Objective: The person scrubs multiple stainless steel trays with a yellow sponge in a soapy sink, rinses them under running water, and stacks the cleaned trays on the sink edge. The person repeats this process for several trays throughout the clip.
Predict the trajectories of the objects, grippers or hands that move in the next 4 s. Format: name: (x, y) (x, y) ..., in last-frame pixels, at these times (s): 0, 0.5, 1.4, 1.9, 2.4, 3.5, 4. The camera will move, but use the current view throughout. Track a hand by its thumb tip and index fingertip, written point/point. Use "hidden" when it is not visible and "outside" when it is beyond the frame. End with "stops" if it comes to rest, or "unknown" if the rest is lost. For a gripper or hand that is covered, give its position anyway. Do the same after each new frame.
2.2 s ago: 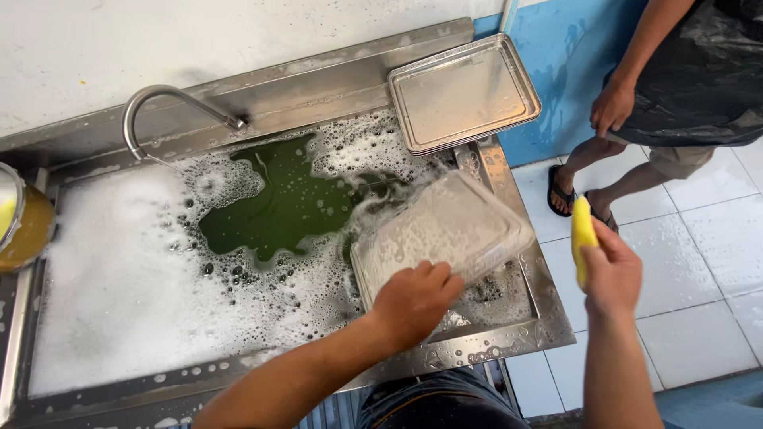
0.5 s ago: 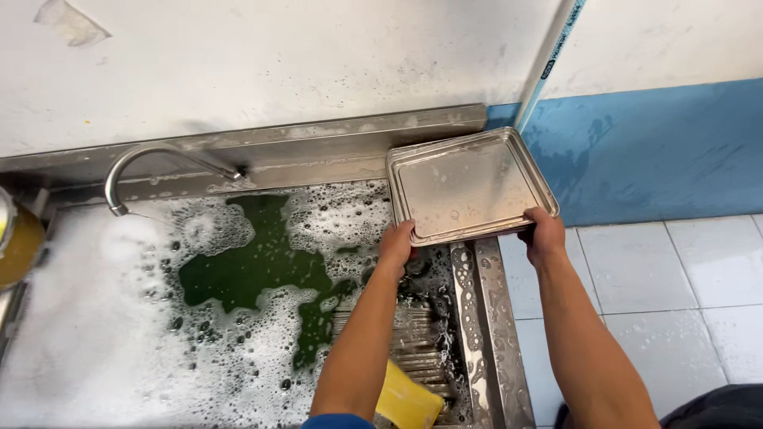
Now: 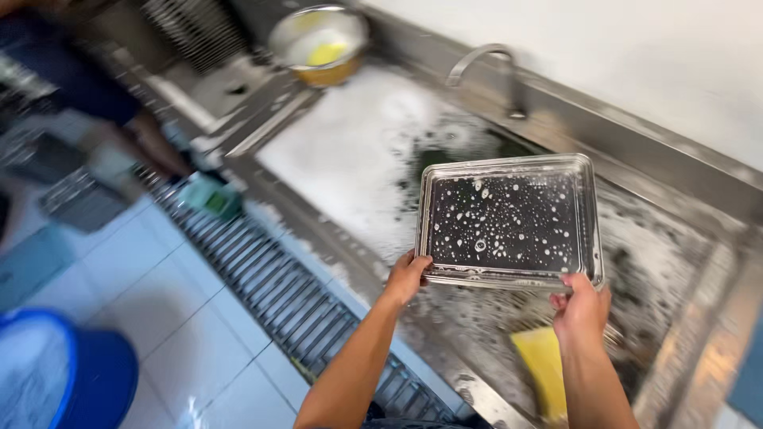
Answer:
small stack of steel trays: (508, 222) outside outside hidden hidden hidden hidden
tall stack of steel trays: hidden hidden hidden hidden (595, 336) (581, 334) (569, 320)
left hand: (426, 260)/(429, 261) outside (270, 325)/(256, 303) (495, 294)/(491, 258) (569, 319)/(565, 278) (564, 340)/(563, 318) (570, 390)/(560, 349)
right hand: (565, 281)/(572, 274) (313, 380)/(318, 385) (290, 355)/(285, 355) (559, 334)/(576, 315) (597, 320)/(638, 305) (576, 363)/(612, 328) (571, 355)/(603, 318)

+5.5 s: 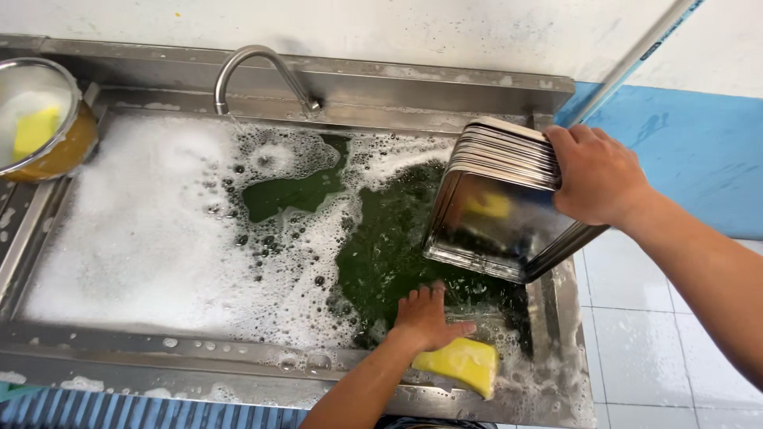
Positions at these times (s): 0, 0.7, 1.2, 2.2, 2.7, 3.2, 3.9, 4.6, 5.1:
yellow sponge: (459, 363) (459, 363) (420, 321) (617, 343) stops
tall stack of steel trays: (507, 203) (583, 278) (557, 309) (577, 316) stops
stack of steel trays: (479, 299) (479, 299) (479, 299) (459, 307) (452, 306) (449, 311) (441, 266) (224, 276) outside
left hand: (473, 336)/(440, 286) (472, 370)/(459, 297) (424, 326)/(409, 297) (450, 333)/(443, 282) (452, 345)/(460, 282) (463, 359)/(470, 285) (426, 281)/(429, 244) (185, 273)/(125, 221) outside
right hand: (566, 184)/(551, 132) (681, 321)/(670, 296) (638, 384)/(623, 360) (577, 384)/(573, 340) (500, 360)/(486, 323) (510, 359)/(522, 295) (510, 348)/(525, 290) (319, 290)/(339, 269) (135, 275)/(142, 262)

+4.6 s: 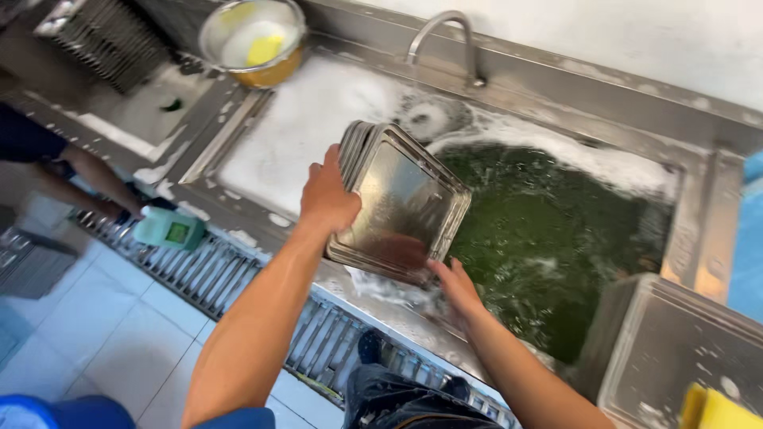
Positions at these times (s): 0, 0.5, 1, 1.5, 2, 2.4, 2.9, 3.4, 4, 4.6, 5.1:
yellow sponge: (719, 412) (719, 412) (719, 412) (719, 412) (719, 412) (746, 357) (725, 421) outside (412, 206) (283, 29) (248, 10)
stack of steel trays: (397, 203) (241, 156) (166, 131) (160, 154) (156, 124) stops
stainless steel tray: hidden hidden hidden hidden hidden (699, 403) (717, 409) (748, 398) hidden hidden hidden
left hand: (352, 196)/(333, 142) (196, 188)/(160, 122) (133, 165)/(92, 104) (155, 204)/(138, 201) (305, 188)/(288, 153) (623, 318)/(635, 280) (705, 332)/(705, 319) (713, 338)/(727, 308) (420, 218)/(423, 200) (280, 73)/(265, 58) (261, 61)/(246, 29)
right hand: (430, 263)/(449, 257) (304, 189)/(308, 184) (235, 148)/(235, 144) (226, 176)/(221, 146) (518, 316)/(535, 300) (653, 349)/(711, 349) (645, 411)/(661, 371) outside (413, 246)/(419, 200) (277, 55)/(301, 45) (281, 38)/(287, 36)

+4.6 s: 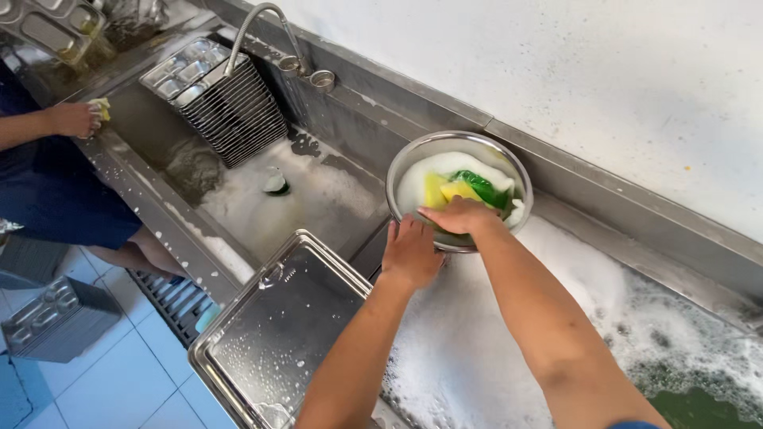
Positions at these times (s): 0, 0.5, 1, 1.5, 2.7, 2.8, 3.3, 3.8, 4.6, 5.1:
yellow sponge: (457, 194) (426, 174) outside outside hidden hidden outside hidden hidden hidden
left hand: (444, 247)/(425, 221) (427, 234)/(418, 195) outside outside outside outside outside outside outside outside
right hand: (431, 207)/(455, 193) (445, 196)/(447, 188) outside outside outside outside outside outside outside unknown

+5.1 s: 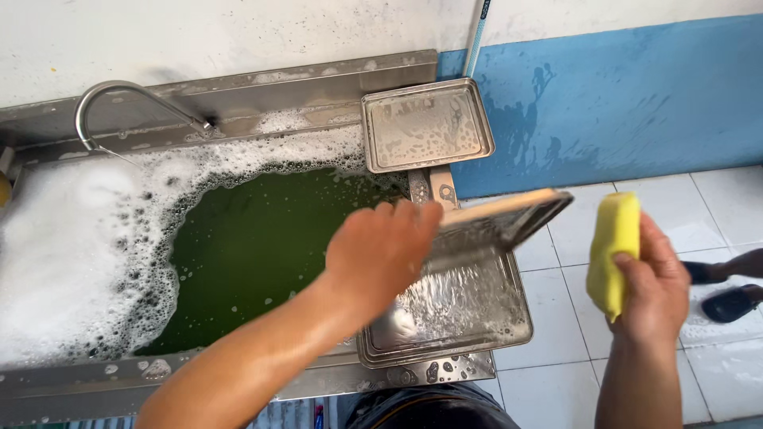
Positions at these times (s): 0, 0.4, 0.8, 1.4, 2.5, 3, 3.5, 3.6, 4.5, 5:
yellow sponge: (614, 254) (425, 324) (392, 317) (474, 259) (502, 288) (479, 283) (372, 291) (368, 313) (452, 310) (486, 296)
stainless steel tray: (477, 232) (426, 298) (436, 268) (431, 132) (430, 127) (430, 127) (430, 127) (430, 127) (430, 127) (418, 133)
stainless steel tray: hidden hidden hidden (443, 289) (420, 255) (400, 295) (405, 300) (416, 296) (463, 79) (459, 116)
left hand: (406, 251)/(412, 235) (418, 277)/(403, 240) (413, 221)/(385, 232) (411, 170)/(416, 164) (381, 237)/(378, 214) (413, 320)/(411, 273) (408, 238)/(401, 227) (413, 240)/(401, 224) (419, 99)/(430, 84) (395, 137)/(355, 145)
right hand: (607, 266)/(617, 226) (442, 338)/(415, 304) (404, 341)/(372, 321) (451, 296)/(444, 269) (507, 311)/(506, 275) (478, 317)/(471, 281) (362, 303)/(354, 277) (351, 334)/(337, 305) (444, 337)/(435, 323) (477, 323)/(467, 306)

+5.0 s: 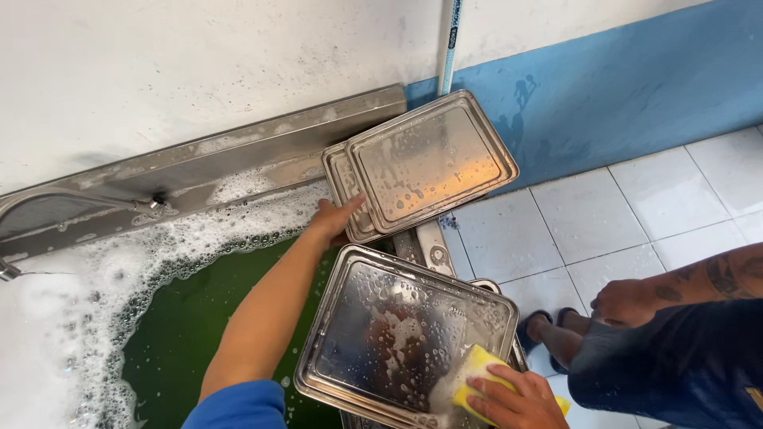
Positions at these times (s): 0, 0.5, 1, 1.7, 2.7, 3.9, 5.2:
yellow sponge: (491, 381) (498, 332) (323, 392) outside (359, 335) outside (438, 410)
stainless steel tray: (387, 179) (327, 201) outside outside hidden hidden hidden
stainless steel tray: (432, 160) (325, 203) outside outside hidden hidden hidden
stainless steel tray: (408, 340) (423, 330) (357, 338) (357, 338) (357, 338) (424, 411) (431, 199)
left hand: (361, 196)/(317, 201) (270, 251)/(272, 243) outside outside (280, 374)/(263, 336) (354, 329)/(351, 313) (365, 248)/(362, 228)
right hand: (486, 418)/(471, 397) (503, 374)/(483, 339) (349, 415)/(314, 383) outside (364, 340)/(337, 308) outside outside/(429, 413)

